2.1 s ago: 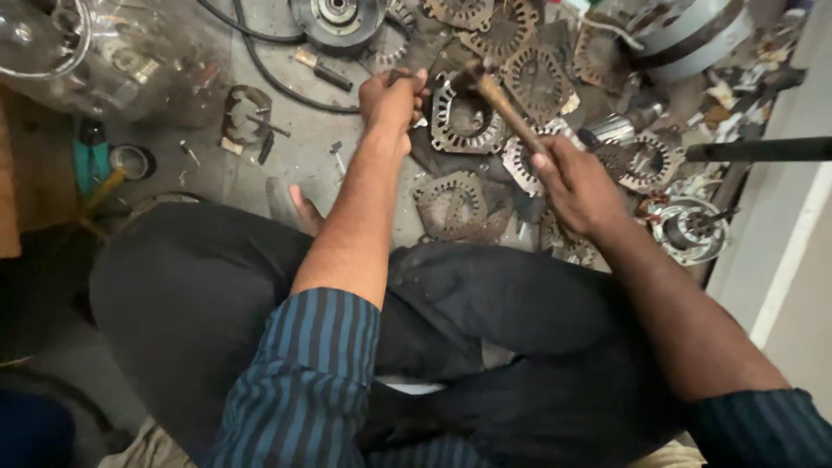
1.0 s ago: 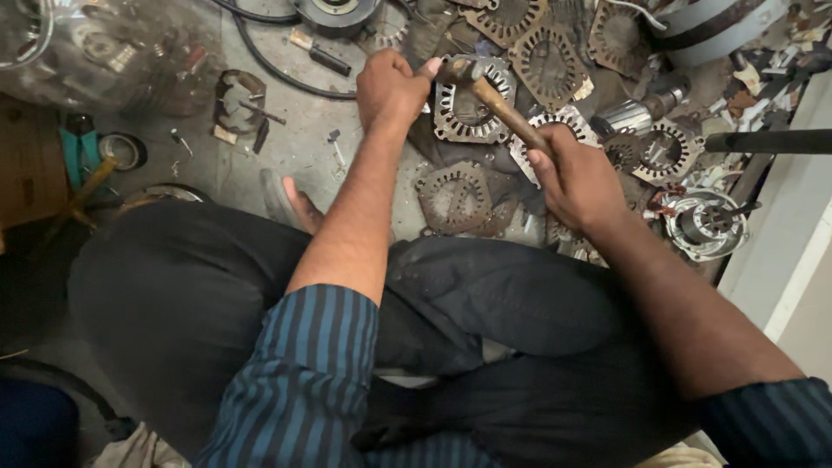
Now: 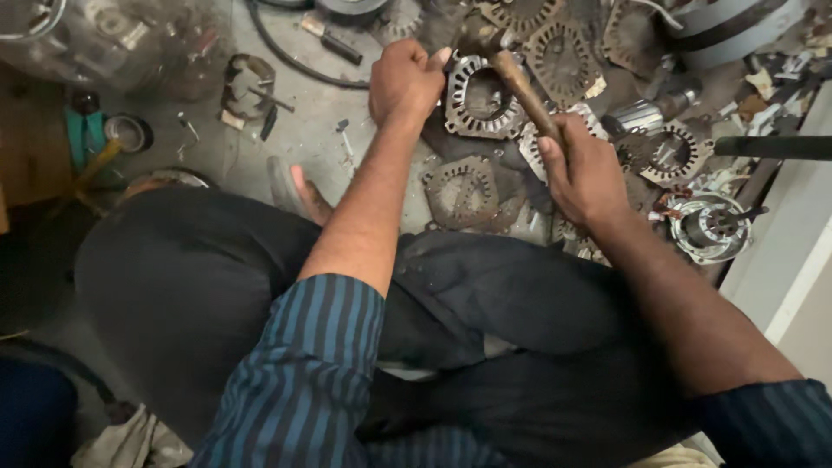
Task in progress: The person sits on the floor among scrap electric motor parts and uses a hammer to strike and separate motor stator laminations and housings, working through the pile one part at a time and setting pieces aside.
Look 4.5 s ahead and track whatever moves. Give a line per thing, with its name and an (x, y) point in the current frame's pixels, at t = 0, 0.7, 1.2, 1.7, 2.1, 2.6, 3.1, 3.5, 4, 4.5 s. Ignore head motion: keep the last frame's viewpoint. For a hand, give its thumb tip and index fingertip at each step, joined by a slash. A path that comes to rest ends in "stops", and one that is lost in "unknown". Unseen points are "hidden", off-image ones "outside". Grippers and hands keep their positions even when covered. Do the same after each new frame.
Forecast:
wooden-handled hammer: (528, 97) (537, 86) (567, 58) (540, 71) (549, 64) (553, 66) (584, 48) (604, 46) (582, 32) (569, 40)
small dark metal chisel: (445, 62) (446, 61) (425, 15) (436, 37) (435, 42) (453, 42) (451, 59) (428, 21) (471, 91) (417, 85)
left hand: (446, 53)/(420, 76) (443, 53)/(419, 67) (440, 35)/(420, 27) (451, 49)/(436, 35) (448, 51)/(435, 31) (443, 55)/(445, 40) (450, 61)/(448, 51) (454, 50)/(448, 33) (495, 103)/(485, 84) (433, 90)/(422, 91)
right hand: (541, 139)/(547, 125) (553, 124)/(563, 116) (579, 112)/(592, 98) (559, 118)/(564, 112) (561, 114)/(566, 109) (564, 113)/(566, 113) (592, 101)/(589, 105) (570, 119)/(574, 110) (509, 129)/(544, 90) (523, 112)/(543, 92)

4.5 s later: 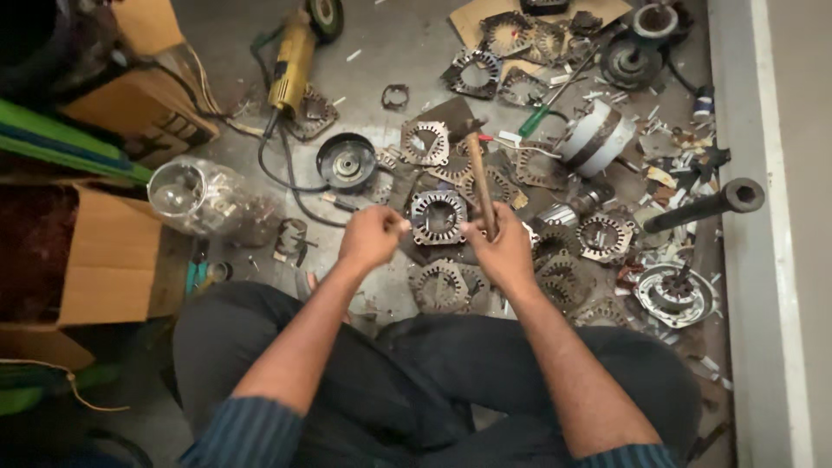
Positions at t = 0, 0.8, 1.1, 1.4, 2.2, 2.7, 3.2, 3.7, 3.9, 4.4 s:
wooden-handled hammer: (481, 182) (448, 218) (451, 205) (452, 199) (458, 202) (456, 223) (455, 209) (452, 222) stops
small dark metal chisel: (397, 225) (414, 221) (420, 220) (422, 218) (413, 225) (415, 223) (419, 224) (417, 224) (417, 222) (378, 198)
left hand: (407, 226)/(402, 229) (421, 217)/(413, 227) (422, 219)/(414, 229) (424, 220)/(415, 231) (420, 224)/(411, 230) (422, 220)/(413, 227) (424, 221)/(415, 227) (422, 224)/(414, 230) (424, 221)/(416, 227) (390, 196)/(380, 198)
right hand: (464, 228)/(478, 214) (470, 246)/(480, 239) (472, 242)/(480, 236) (473, 244)/(482, 235) (475, 247)/(484, 237) (477, 252)/(488, 244) (481, 248)/(489, 240) (477, 254)/(490, 250) (483, 254)/(497, 251) (473, 237)/(481, 231)

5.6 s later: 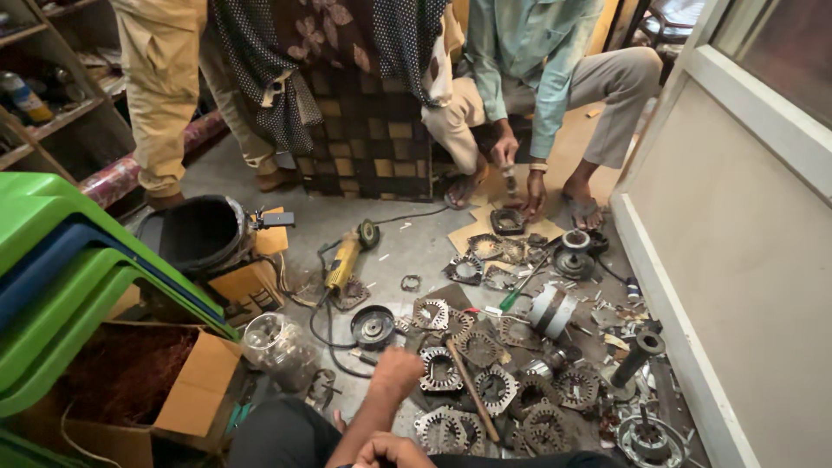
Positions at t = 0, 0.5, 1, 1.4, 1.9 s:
wooden-handled hammer: (469, 385) (469, 385) (471, 388) (473, 383) (466, 360)
small dark metal chisel: hidden hidden (409, 295) (414, 373) (426, 375)
left hand: (414, 367)/(413, 367) (452, 328)/(446, 324) (407, 299)/(398, 299) (426, 370)/(423, 370) (426, 377)/(421, 375)
right hand: (361, 466)/outside (382, 383)/(388, 374) (483, 409)/(505, 404) (482, 422)/(497, 413) (489, 393)/(502, 397)

